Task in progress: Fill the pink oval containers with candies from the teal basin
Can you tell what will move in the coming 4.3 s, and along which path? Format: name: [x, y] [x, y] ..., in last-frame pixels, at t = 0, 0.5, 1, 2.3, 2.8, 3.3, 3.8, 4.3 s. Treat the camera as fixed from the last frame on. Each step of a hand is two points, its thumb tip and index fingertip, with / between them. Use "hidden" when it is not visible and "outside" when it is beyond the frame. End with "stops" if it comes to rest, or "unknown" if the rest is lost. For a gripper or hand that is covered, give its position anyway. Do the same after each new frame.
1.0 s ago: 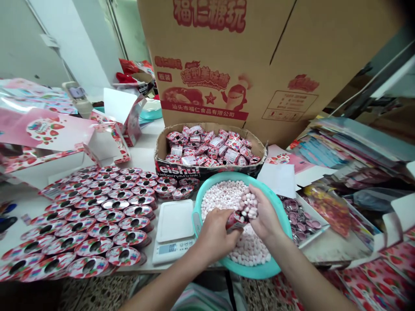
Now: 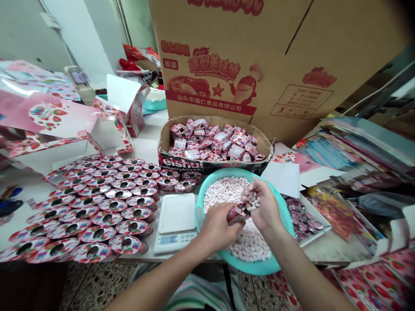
pink oval container: [237, 214] [238, 213] [240, 211] [242, 222] [242, 220] [240, 221] [238, 218] [176, 206]
handful of pale pink candies: [250, 198] [246, 194] [259, 192] [267, 199] [254, 203] [251, 202] hidden hidden
left hand: [242, 225]/[244, 213] [244, 223]/[244, 211] [240, 221]/[240, 205] [239, 233]/[243, 217] [240, 233]/[244, 217] [241, 233]/[244, 218] [239, 229]/[238, 210] [178, 212]/[173, 197]
right hand: [254, 179]/[253, 190] [252, 179]/[250, 193] [270, 178]/[266, 192] [264, 182]/[266, 189] [255, 183]/[255, 197] [252, 183]/[254, 199] [278, 177]/[280, 195] unknown

